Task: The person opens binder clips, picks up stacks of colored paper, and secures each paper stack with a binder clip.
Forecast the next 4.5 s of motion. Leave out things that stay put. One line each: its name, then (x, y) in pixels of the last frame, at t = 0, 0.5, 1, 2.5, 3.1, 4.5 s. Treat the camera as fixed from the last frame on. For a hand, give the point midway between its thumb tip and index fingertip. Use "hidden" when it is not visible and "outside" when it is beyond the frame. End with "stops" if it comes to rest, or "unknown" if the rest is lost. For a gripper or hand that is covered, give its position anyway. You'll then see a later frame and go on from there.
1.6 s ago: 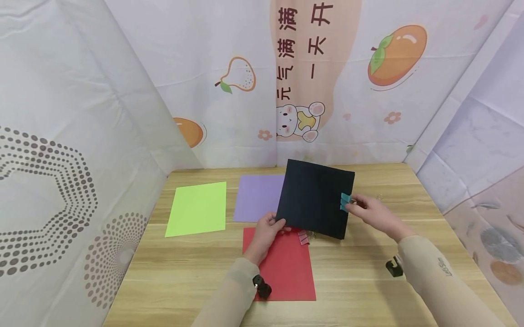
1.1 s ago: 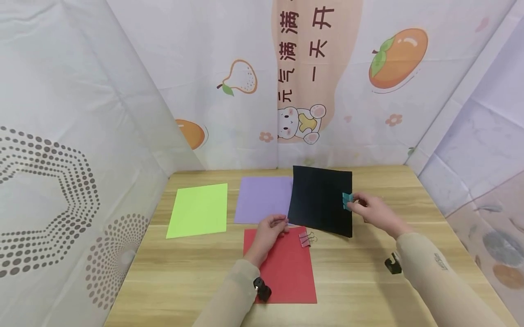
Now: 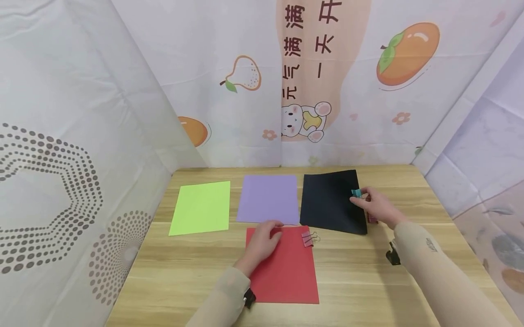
left hand: (281, 232) (275, 235) (269, 233) (265, 242) (265, 242) unknown
right hand: (355, 197) (359, 191) (365, 196) (381, 204) (384, 208) (383, 220)

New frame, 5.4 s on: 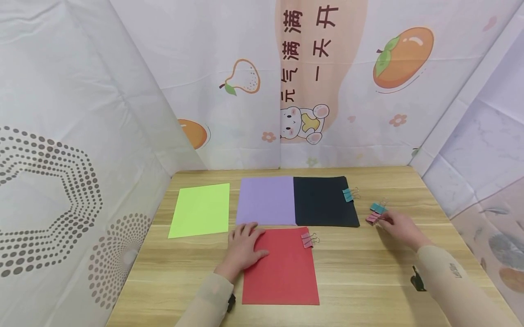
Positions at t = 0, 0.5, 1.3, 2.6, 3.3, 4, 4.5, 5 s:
right hand: (381, 224) (380, 225) (380, 228) (380, 230) (381, 232) (380, 236) stops

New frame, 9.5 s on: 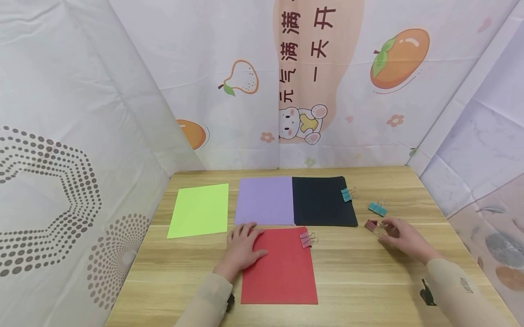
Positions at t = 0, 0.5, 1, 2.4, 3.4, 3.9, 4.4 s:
right hand: (381, 234) (379, 233) (377, 234) (372, 236) stops

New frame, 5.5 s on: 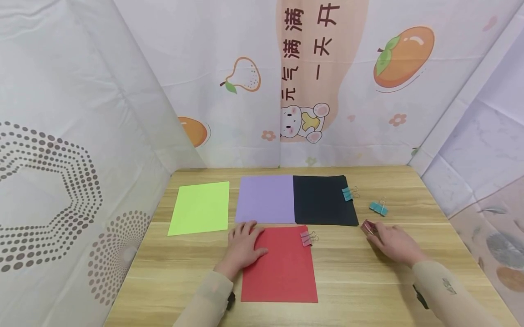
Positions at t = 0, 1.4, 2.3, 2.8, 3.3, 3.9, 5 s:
left hand: (264, 241) (248, 210) (250, 214) (248, 211) (249, 213) (251, 215) (239, 211)

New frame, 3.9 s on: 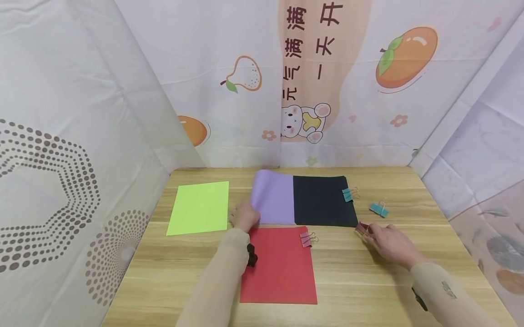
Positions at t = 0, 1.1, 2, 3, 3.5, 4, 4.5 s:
pink binder clip: (362, 229) (360, 231) (358, 230) (348, 220) (341, 216) (335, 212) (333, 212)
purple paper stack: (273, 197) (268, 201) (262, 192) (275, 195) (284, 199) (288, 202) (293, 206)
left hand: (250, 215) (239, 211) (234, 207) (246, 212) (253, 215) (257, 216) (260, 219)
right hand: (369, 240) (367, 240) (365, 239) (356, 232) (350, 227) (344, 223) (341, 222)

